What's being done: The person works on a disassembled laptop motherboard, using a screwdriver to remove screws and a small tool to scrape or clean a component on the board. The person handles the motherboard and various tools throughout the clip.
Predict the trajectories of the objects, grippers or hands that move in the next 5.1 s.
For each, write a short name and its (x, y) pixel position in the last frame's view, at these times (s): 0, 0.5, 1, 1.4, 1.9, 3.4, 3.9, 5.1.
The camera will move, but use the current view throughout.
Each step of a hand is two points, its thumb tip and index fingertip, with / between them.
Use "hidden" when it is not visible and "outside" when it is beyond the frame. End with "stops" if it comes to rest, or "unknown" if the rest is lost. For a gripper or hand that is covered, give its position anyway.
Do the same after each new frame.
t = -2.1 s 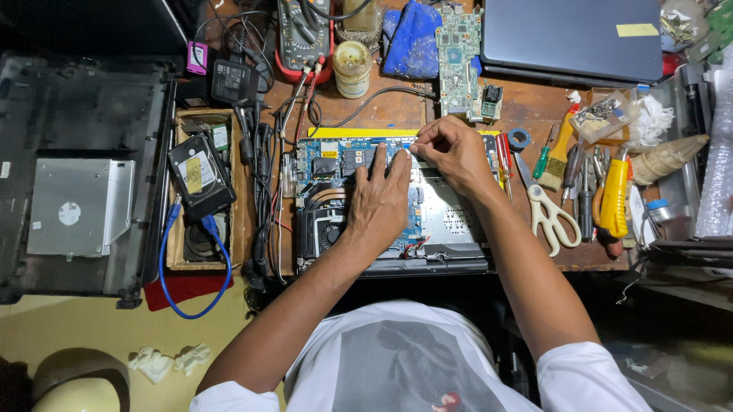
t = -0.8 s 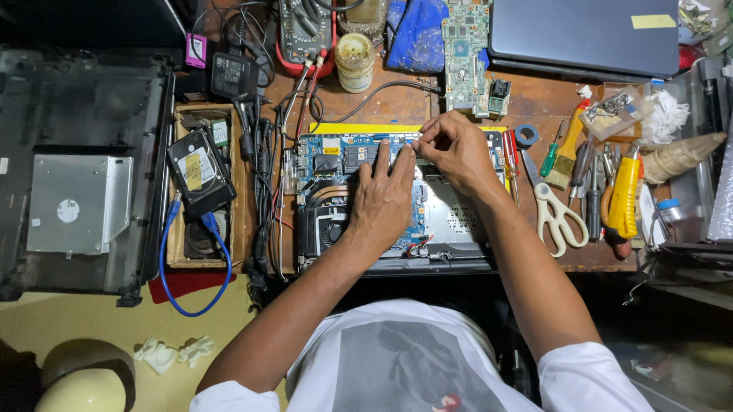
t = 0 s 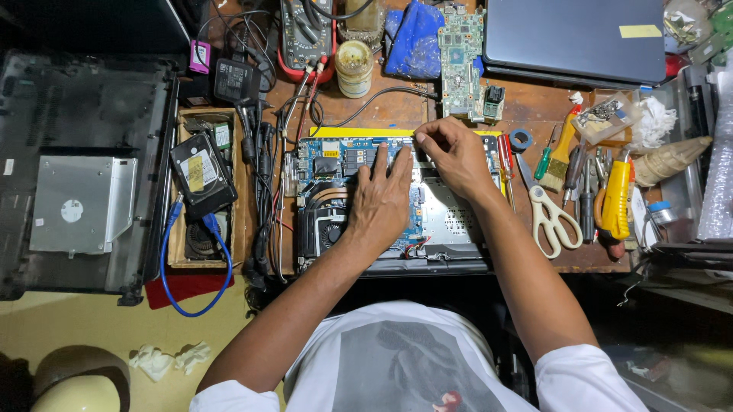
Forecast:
left hand: (392, 192)/(408, 160) (391, 192)/(408, 161) (382, 175)/(396, 147) (380, 145)/(390, 133) (383, 150)/(394, 143) stops
right hand: (420, 136)/(418, 135) (410, 143)/(415, 138) (422, 131)/(417, 138) (418, 139)/(420, 139) (416, 139)/(419, 139) (474, 111)/(467, 110) (416, 150)/(403, 142) (403, 131)/(406, 143)

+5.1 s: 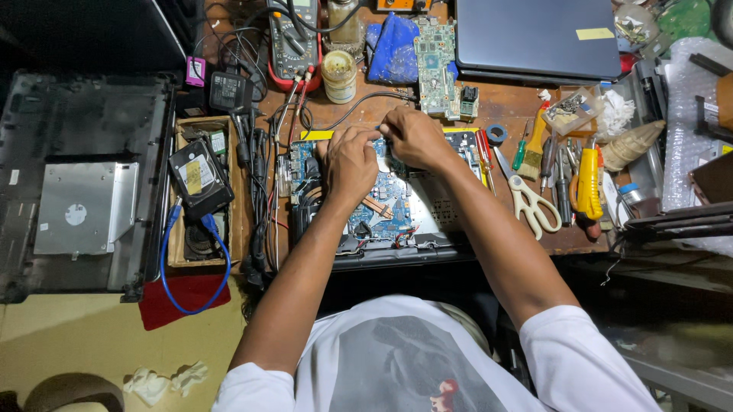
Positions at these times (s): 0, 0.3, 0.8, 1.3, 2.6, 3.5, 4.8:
thin metal tweezers: (478, 189) (478, 189) (478, 189) (478, 189) (478, 189) (478, 189) (420, 111)
left hand: (369, 146)/(379, 138) (383, 141)/(378, 139) (385, 137)/(381, 138) (385, 136)/(383, 133) (383, 123)/(383, 135) (376, 123)/(380, 131) (368, 136)/(375, 130)
right hand: (387, 128)/(390, 140) (386, 128)/(392, 139) (388, 127)/(396, 140) (439, 138)/(428, 139) (521, 181)/(518, 179) (520, 181)/(517, 179) (434, 116)/(427, 113)

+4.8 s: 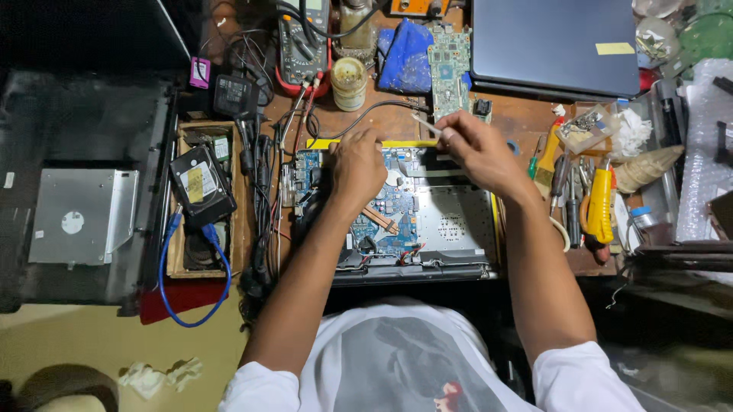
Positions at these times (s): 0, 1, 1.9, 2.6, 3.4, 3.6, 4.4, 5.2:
thin metal tweezers: (433, 128) (406, 145) stops
right hand: (447, 134)/(439, 130) (413, 152)/(406, 146) (413, 153)/(407, 146) (417, 149)/(410, 143) (415, 151)/(405, 142) (411, 149)/(404, 142) (411, 151)/(405, 144) (412, 153)/(409, 148)

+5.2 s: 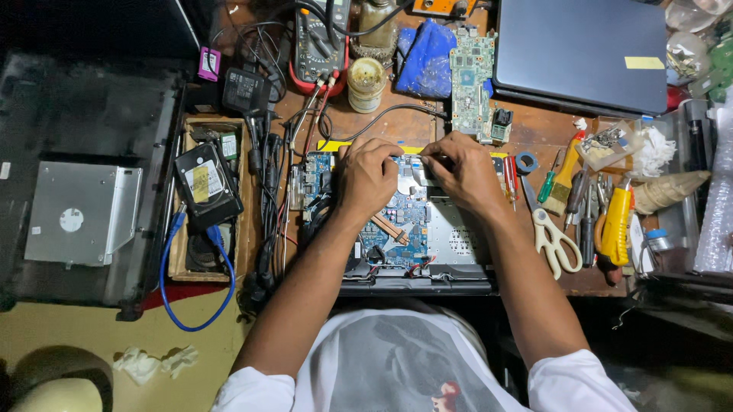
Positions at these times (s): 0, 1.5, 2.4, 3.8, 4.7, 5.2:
thin metal tweezers: (423, 156) (422, 153) (424, 154) (443, 156) stops
left hand: (390, 161)/(402, 155) (384, 160)/(398, 161) (388, 152)/(382, 145) (399, 151)/(397, 154) stops
right hand: (428, 162)/(425, 156) (427, 160)/(423, 154) (431, 160)/(427, 154) (455, 161)/(444, 157) stops

